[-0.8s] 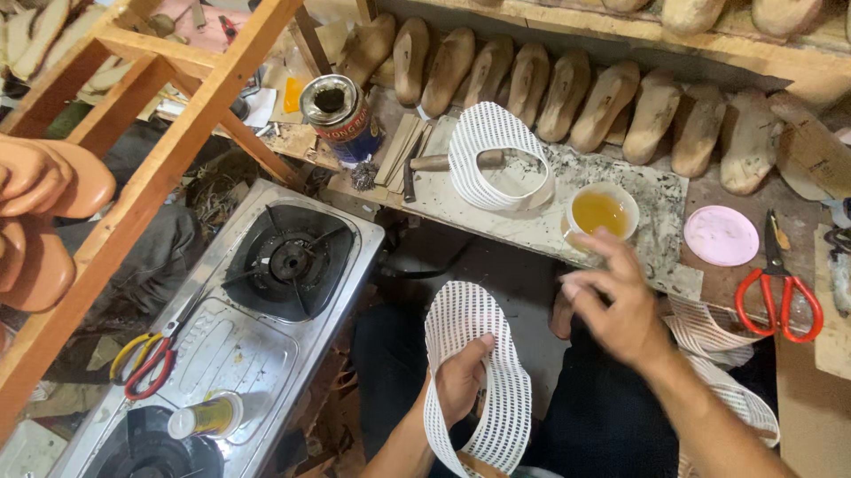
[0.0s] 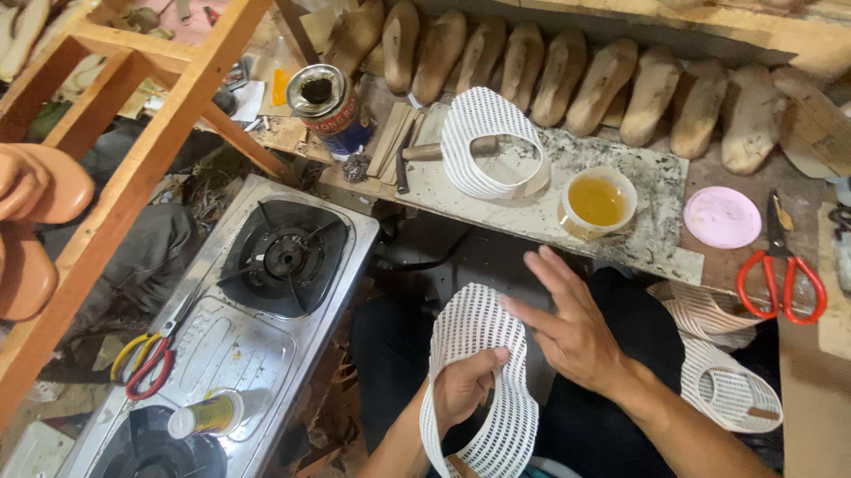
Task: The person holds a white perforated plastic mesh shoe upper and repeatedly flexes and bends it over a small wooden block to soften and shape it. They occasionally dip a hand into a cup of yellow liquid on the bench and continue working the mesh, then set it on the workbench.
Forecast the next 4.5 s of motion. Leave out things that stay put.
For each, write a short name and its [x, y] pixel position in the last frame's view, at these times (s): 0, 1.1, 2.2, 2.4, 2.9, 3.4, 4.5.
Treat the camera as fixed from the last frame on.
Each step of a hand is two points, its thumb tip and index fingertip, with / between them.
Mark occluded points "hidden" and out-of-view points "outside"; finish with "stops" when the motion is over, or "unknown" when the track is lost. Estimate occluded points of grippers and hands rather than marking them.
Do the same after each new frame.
white mesh shoe upper with brown tab: [480, 378] [477, 371] [460, 358] [466, 355] [480, 363] [467, 349] [473, 338]
left hand: [499, 355]/[506, 348] [491, 333]/[501, 329] [474, 326]/[485, 344] [483, 322]/[488, 360] [504, 332]/[516, 353] [486, 316]/[503, 334] [496, 323]/[503, 313]
right hand: [536, 317]/[503, 299] [541, 343]/[510, 323] [575, 219]/[590, 191] [565, 287]/[568, 279] [546, 345]/[521, 324] [541, 361]/[527, 340] [534, 340]/[520, 308]

